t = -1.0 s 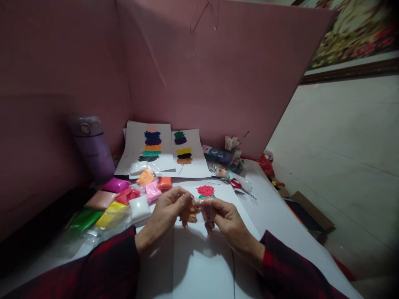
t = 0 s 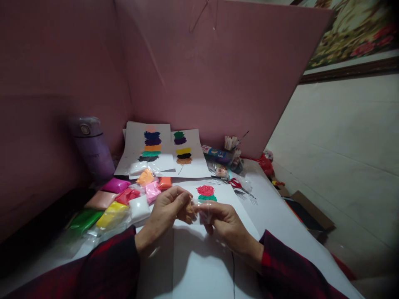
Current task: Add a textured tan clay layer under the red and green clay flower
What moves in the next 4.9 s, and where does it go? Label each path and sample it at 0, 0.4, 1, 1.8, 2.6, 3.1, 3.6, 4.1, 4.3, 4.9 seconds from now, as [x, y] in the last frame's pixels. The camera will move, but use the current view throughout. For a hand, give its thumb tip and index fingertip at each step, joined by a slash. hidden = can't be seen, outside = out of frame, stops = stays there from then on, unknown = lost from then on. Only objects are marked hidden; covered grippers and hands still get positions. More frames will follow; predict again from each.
clear plastic bag of tan clay: [190, 213] [189, 210] [188, 210] [188, 210] [189, 210] [190, 214] [196, 203] stops
right hand: [206, 217]/[193, 212] [202, 215]/[191, 202] [206, 219]/[190, 202] [205, 220]/[191, 198] [205, 223]/[190, 198] [207, 224]/[192, 214] [207, 213]/[195, 196] [208, 216]/[192, 207] [209, 214]/[194, 202] [209, 216]/[193, 205]

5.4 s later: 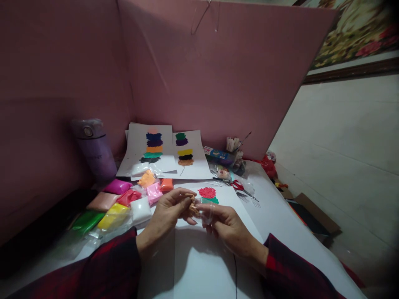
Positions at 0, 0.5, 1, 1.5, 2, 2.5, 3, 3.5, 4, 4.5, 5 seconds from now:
clear plastic bag of tan clay: [196, 208] [196, 212] [195, 212] [196, 214] [195, 218] [194, 213] [194, 217] [196, 217] [196, 217] [195, 215] [196, 214]
left hand: [195, 198]/[195, 197] [198, 198]/[196, 200] [199, 199]/[195, 203] [197, 198]/[196, 204] [197, 199]/[195, 207] [197, 197]/[194, 204] [197, 198]/[195, 205] stops
right hand: [209, 220]/[192, 206] [203, 210]/[197, 213] [198, 217]/[195, 226] [201, 216]/[194, 207] [198, 221]/[192, 215] [199, 218]/[193, 215] [198, 221]/[195, 231] [199, 221]/[198, 230] [198, 220]/[199, 228] [199, 217]/[195, 219] [200, 217]/[196, 221]

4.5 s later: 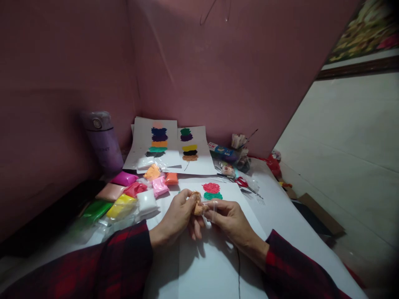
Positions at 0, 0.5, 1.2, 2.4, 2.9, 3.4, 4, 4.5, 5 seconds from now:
clear plastic bag of tan clay: [200, 208] [201, 207] [202, 203] [217, 192] [213, 196] [207, 200] [205, 212] [212, 219] [213, 212]
left hand: [201, 192]/[199, 200] [202, 191]/[200, 201] [202, 188]/[198, 200] [198, 197]/[199, 198] [199, 197]/[205, 192] [207, 202]/[207, 200] [204, 207]/[206, 207] [205, 207]/[202, 212] [205, 205]/[208, 205]
right hand: [204, 210]/[200, 212] [204, 211]/[201, 214] [221, 195]/[225, 197] [220, 194]/[222, 194] [213, 201]/[213, 194] [211, 201]/[208, 203] [208, 204]/[207, 212] [208, 202]/[210, 213] [212, 197]/[214, 208]

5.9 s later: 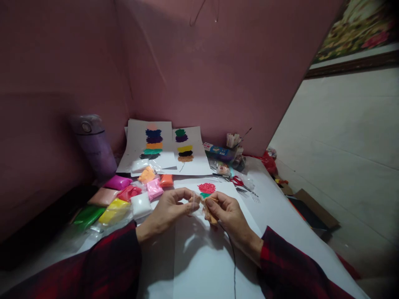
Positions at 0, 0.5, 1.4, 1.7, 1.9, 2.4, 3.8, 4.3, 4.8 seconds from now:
clear plastic bag of tan clay: [209, 212] [206, 220] [214, 202] [220, 193] [222, 192] [228, 186] [219, 194] [212, 204] [209, 211]
small pinch of tan clay: hidden hidden [186, 193] [187, 193] [191, 195] [189, 197] [194, 197] hidden hidden
left hand: [200, 204]/[198, 205] [198, 210]/[196, 213] [184, 183]/[184, 189] [189, 188]/[191, 188] [196, 194]/[196, 192] [193, 193]/[194, 194] [195, 195]/[198, 196] [191, 192]/[195, 190] [199, 206]/[202, 204]
right hand: [206, 198]/[209, 209] [201, 205]/[204, 215] [214, 190]/[214, 200] [223, 184]/[222, 196] [225, 183]/[224, 195] [231, 180]/[231, 191] [223, 185]/[223, 194] [213, 192]/[214, 201] [208, 198]/[208, 208]

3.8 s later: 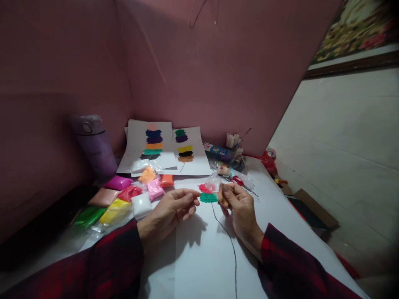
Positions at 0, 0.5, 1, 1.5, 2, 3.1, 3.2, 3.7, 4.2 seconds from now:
clear plastic bag of tan clay: [220, 194] [212, 204] [210, 211] [207, 213] [207, 222] stops
left hand: [196, 194]/[199, 195] [192, 192]/[196, 190] [200, 206]/[203, 204] [199, 208]/[201, 201] [198, 210]/[201, 209] [200, 208]/[196, 210] [200, 209]/[197, 212] [196, 206]/[196, 212] [199, 208]/[196, 211]
right hand: [224, 185]/[223, 194] [214, 192]/[214, 201] [208, 198]/[208, 208] [205, 203]/[205, 211] [202, 208]/[203, 217] [208, 203]/[207, 212] [207, 204]/[205, 213] [206, 205]/[206, 214] [204, 207]/[206, 216]

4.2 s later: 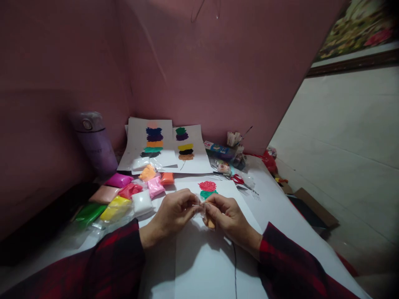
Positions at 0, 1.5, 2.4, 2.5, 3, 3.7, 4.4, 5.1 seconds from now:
clear plastic bag of tan clay: [208, 218] [214, 202] [214, 199] [214, 199] [214, 199] [210, 201] [207, 217] [205, 221]
left hand: [199, 206]/[196, 209] [192, 192]/[193, 188] [197, 193]/[195, 197] [195, 188]/[197, 194] [197, 194]/[198, 197] [200, 198]/[198, 206] [199, 198]/[197, 205] [199, 202]/[198, 205]
right hand: [205, 205]/[206, 214] [214, 192]/[215, 201] [216, 190]/[216, 200] [216, 190]/[216, 200] [215, 190]/[216, 199] [213, 194]/[211, 202] [211, 197]/[211, 203] [209, 201]/[209, 207]

